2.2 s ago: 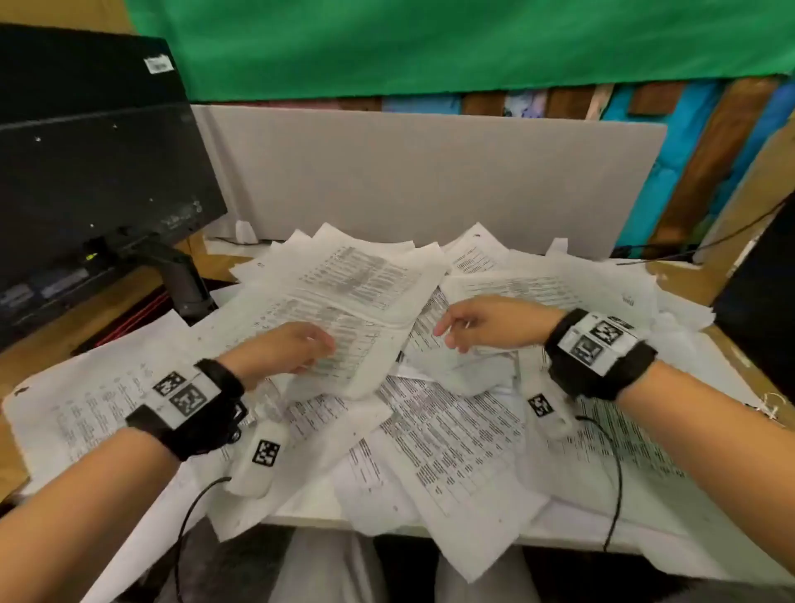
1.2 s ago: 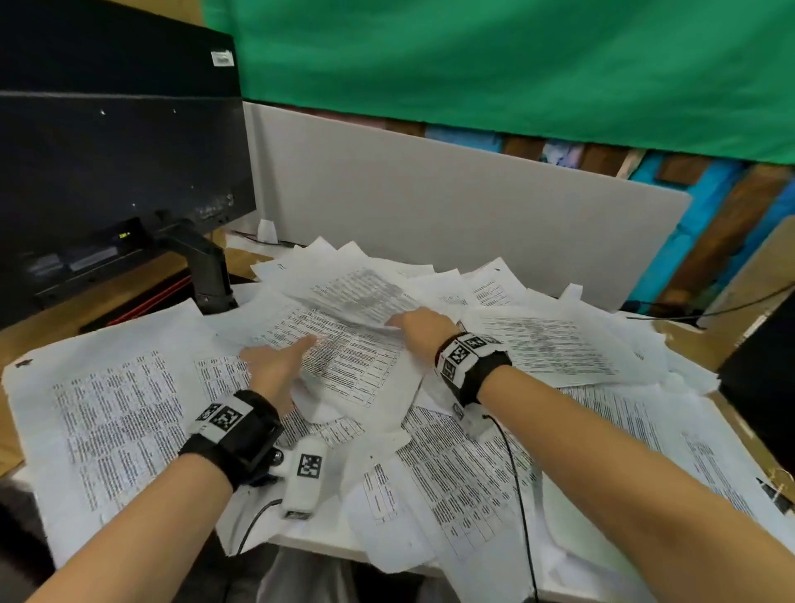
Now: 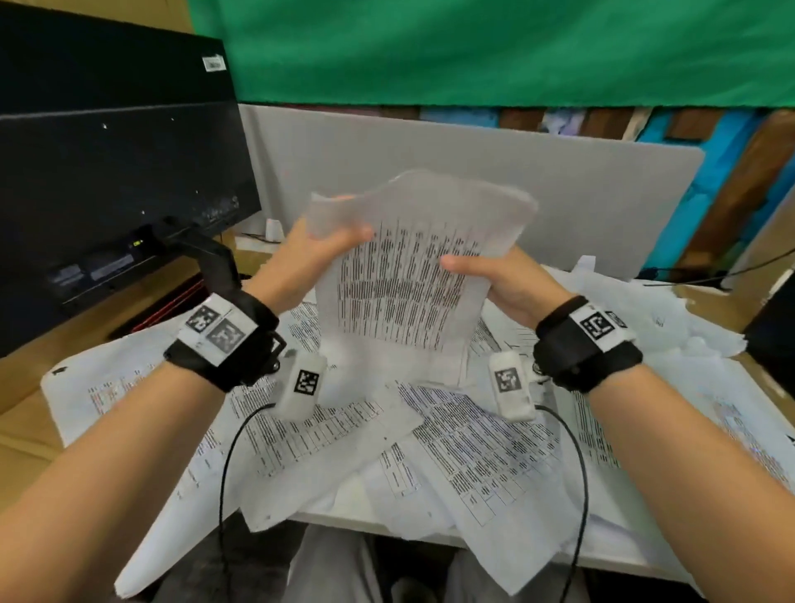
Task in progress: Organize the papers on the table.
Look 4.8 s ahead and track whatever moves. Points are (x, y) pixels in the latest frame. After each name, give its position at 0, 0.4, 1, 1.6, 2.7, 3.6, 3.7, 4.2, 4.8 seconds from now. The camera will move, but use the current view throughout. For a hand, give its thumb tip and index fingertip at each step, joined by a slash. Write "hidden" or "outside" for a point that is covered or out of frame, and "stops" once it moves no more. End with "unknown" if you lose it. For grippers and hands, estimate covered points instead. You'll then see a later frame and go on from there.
stack of printed papers: (404, 280) (398, 330) (385, 289) (434, 305) (392, 328) (442, 291) (439, 282) (384, 329) (380, 334)
printed sheet with table: (226, 350) (226, 350) (226, 350) (226, 350) (226, 350) (264, 260) (259, 212) (379, 325) hidden
printed sheets with dark corner mark: (118, 385) (118, 385) (118, 385) (118, 385) (118, 385) (118, 385) (118, 385) (118, 385) (217, 397)
left hand: (380, 229)/(387, 204) (369, 325)/(371, 317) (358, 288)/(344, 287) (293, 255)/(300, 255) (329, 324)/(320, 327) (226, 238)/(217, 203) (190, 162)/(164, 113) (335, 313)/(319, 301) (148, 352)/(86, 366)
right hand: (439, 260)/(435, 230) (427, 332)/(428, 314) (407, 335)/(409, 323) (450, 346)/(452, 345) (443, 314)/(424, 324) (454, 342)/(450, 328) (446, 341)/(445, 327) (433, 329)/(428, 331) (426, 344)/(426, 343)

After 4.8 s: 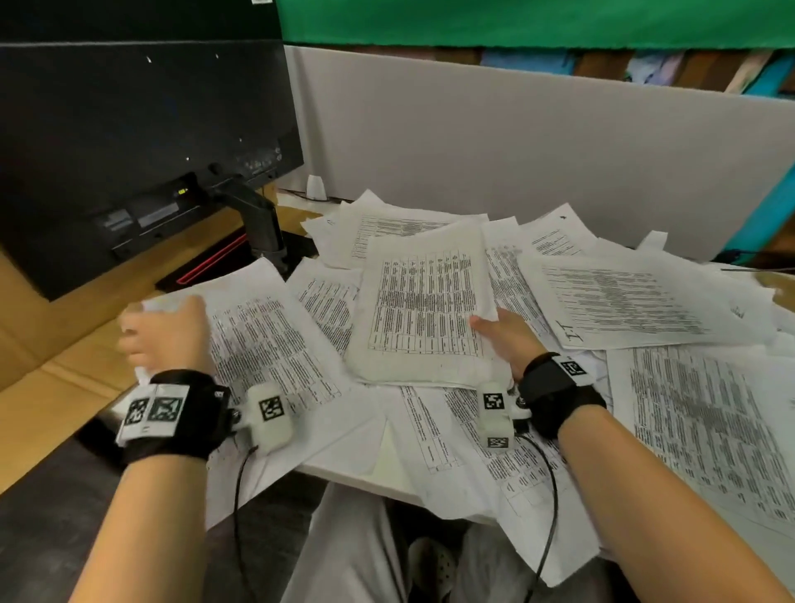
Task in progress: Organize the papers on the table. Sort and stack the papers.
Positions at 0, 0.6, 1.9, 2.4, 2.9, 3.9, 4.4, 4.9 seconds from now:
stack of printed papers: (422, 302) (425, 304) (426, 309) (466, 305) (470, 311) (477, 138) (459, 228) (502, 244)
printed sheets with dark corner mark: (261, 354) (272, 364) (306, 118) (398, 295) (402, 269) (484, 133) hidden hidden
printed sheets marked HR: hidden hidden hidden hidden hidden hidden (369, 320) (378, 304)
left hand: (193, 303)/(136, 312) (212, 342)/(151, 314) (238, 56)/(242, 14) (353, 288)/(348, 295) (352, 245)/(348, 247) (415, 180)/(415, 141) (362, 260)/(356, 252) (367, 281)/(371, 281)
right hand: (470, 316)/(470, 315) (472, 317)/(473, 316) (474, 317)/(473, 313) (503, 291)/(492, 311) (481, 308)/(484, 304) (495, 195)/(503, 189) (491, 274)/(491, 267) (502, 284)/(499, 283)

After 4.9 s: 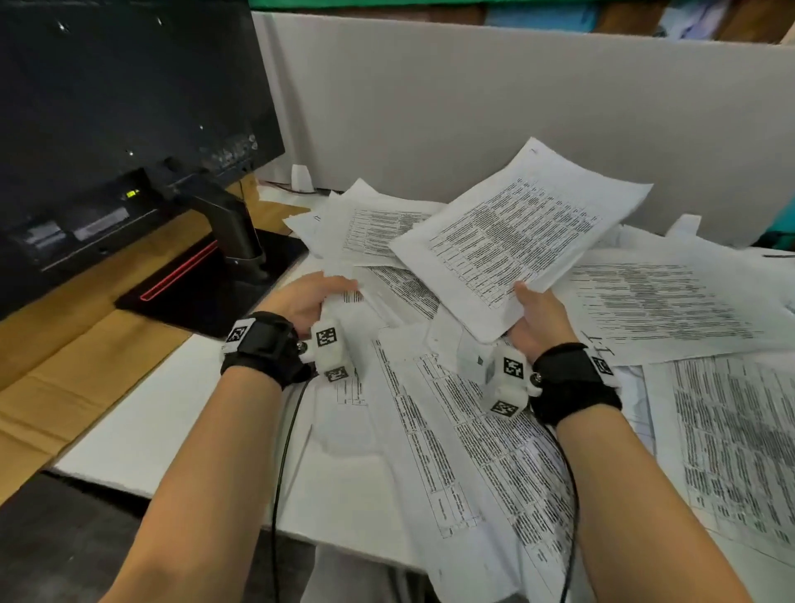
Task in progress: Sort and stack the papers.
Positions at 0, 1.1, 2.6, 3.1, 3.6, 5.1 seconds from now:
stack of printed papers: (515, 239) (509, 256) (491, 253) (430, 282) (438, 254) (474, 251)
printed sheets marked HR: (373, 317) (348, 218) (405, 325) (428, 248) (441, 248) (477, 248)
left hand: (359, 290)/(364, 287) (294, 149)/(311, 142) (345, 271)/(354, 280) (379, 216)/(377, 219) (386, 256)/(374, 274) (369, 242)/(345, 245)
right hand: (516, 286)/(513, 283) (514, 299)/(515, 291) (499, 293)/(492, 281) (481, 298)/(477, 278) (511, 270)/(502, 254) (513, 274)/(513, 274)

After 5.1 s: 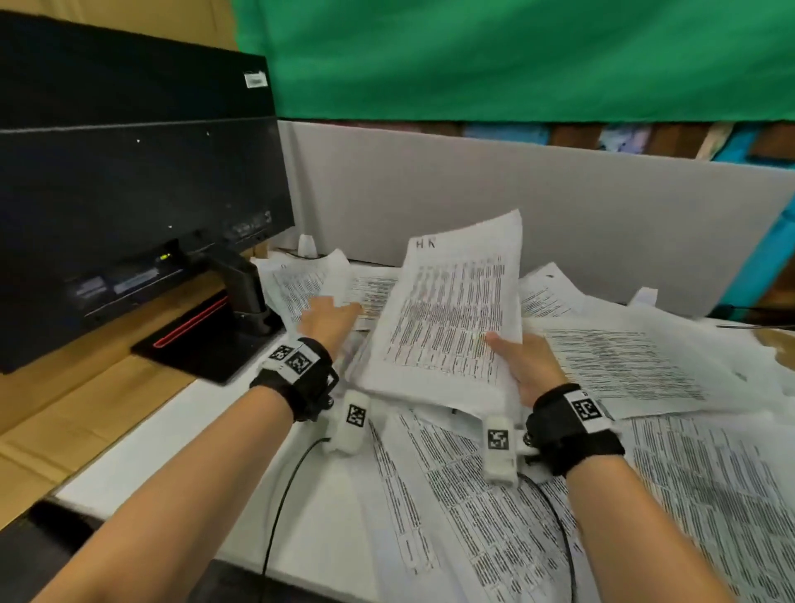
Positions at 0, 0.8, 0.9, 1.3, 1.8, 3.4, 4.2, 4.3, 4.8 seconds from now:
stack of printed papers: (450, 313) (467, 339) (464, 341) (469, 366) (430, 360) (445, 355) stops
printed sheets marked HR: (450, 311) (467, 337) (464, 339) hidden hidden hidden hidden hidden hidden
printed sheets with small IT label: (304, 286) (331, 206) (343, 152) (444, 237) (413, 309) (451, 351) stops
printed sheet marked Admin: hidden hidden hidden hidden hidden (381, 297) (357, 291) (357, 296) (350, 279)
left hand: (359, 303)/(339, 305) (321, 230)/(329, 214) (337, 186)/(345, 167) (371, 254)/(376, 245) (356, 303)/(368, 296) (342, 300)/(331, 303) (312, 239)/(322, 193) (324, 269)/(310, 237) (344, 289)/(339, 297)
right hand: (482, 334)/(483, 335) (505, 364)/(498, 352) (504, 365)/(496, 354) (502, 363)/(492, 355) (508, 350)/(486, 362) (490, 370)/(485, 354) stops

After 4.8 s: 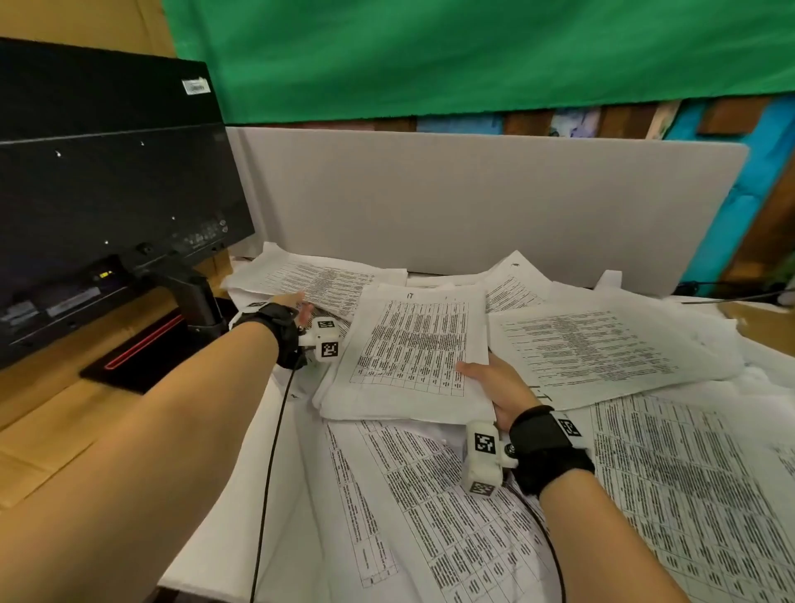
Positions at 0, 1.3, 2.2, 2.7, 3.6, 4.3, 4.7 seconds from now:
stack of printed papers: (412, 351) (415, 347) (431, 260) (434, 270) (448, 341) (423, 349) (442, 193)
printed sheet marked Admin: (311, 283) (298, 307) (298, 307) (298, 307) (325, 177) (423, 347) (442, 193)
left hand: (305, 294)/(302, 303) (370, 327)/(346, 325) (376, 168)/(384, 160) (393, 325)/(388, 328) (268, 214)/(270, 219) (361, 340)/(363, 354) (343, 228)/(346, 215)
right hand: (457, 369)/(454, 347) (462, 337)/(446, 339) (466, 187)/(479, 175) (450, 343)/(453, 337) (482, 370)/(474, 356) (462, 378)/(460, 360) (468, 267)/(477, 251)

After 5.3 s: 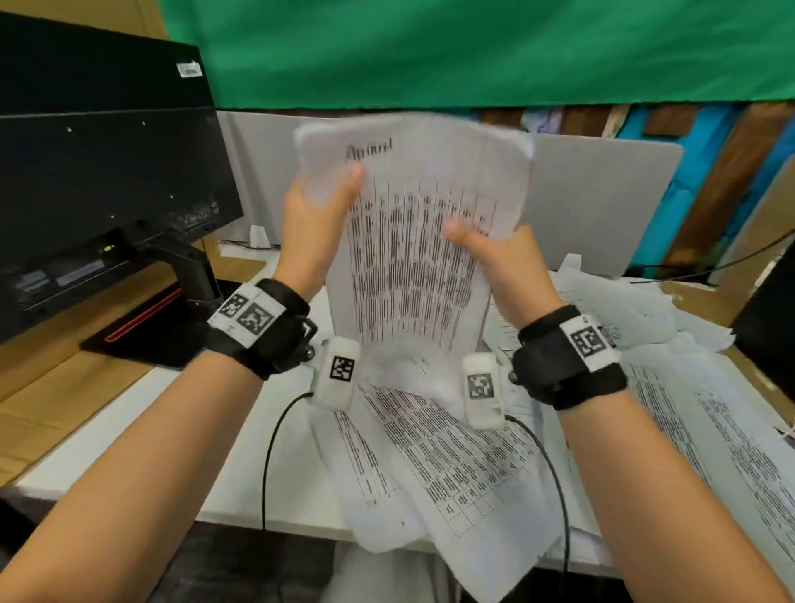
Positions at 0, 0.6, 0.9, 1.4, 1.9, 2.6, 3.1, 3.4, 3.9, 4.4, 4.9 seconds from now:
stack of printed papers: (412, 249) (453, 314) (452, 325) (401, 317) (260, 409) (247, 366) stops
printed sheet marked Admin: (412, 249) (453, 314) (452, 325) (401, 317) (260, 409) (247, 366) stops
loose bunch of printed sheets: (429, 458) (429, 458) (433, 452) (240, 125) (360, 230) (428, 292) (416, 310) (422, 297) (433, 317) (427, 333) (428, 333)
printed sheet marked IT: (602, 311) (602, 311) (602, 311) (602, 311) (602, 311) (602, 311) (602, 311) (545, 315) (597, 257) (442, 311) (444, 306)
left hand: (357, 166)/(353, 158) (316, 346)/(305, 353) (384, 404)/(384, 398) (136, 89)/(161, 66) (300, 201)/(289, 205) (364, 302)/(371, 305) (378, 320)/(382, 308) (373, 299)/(379, 286) (387, 324)/(396, 305) (389, 304)/(401, 303) (381, 301)/(396, 309)
right hand: (437, 215)/(452, 204) (466, 339)/(484, 341) (477, 347)/(473, 354) (431, 333)/(425, 331) (349, 351)/(346, 347) (499, 307)/(496, 309) (489, 299)/(491, 300) (607, 327)/(636, 347) (595, 298)/(595, 297) (491, 317)/(482, 318) (495, 326)/(493, 310)

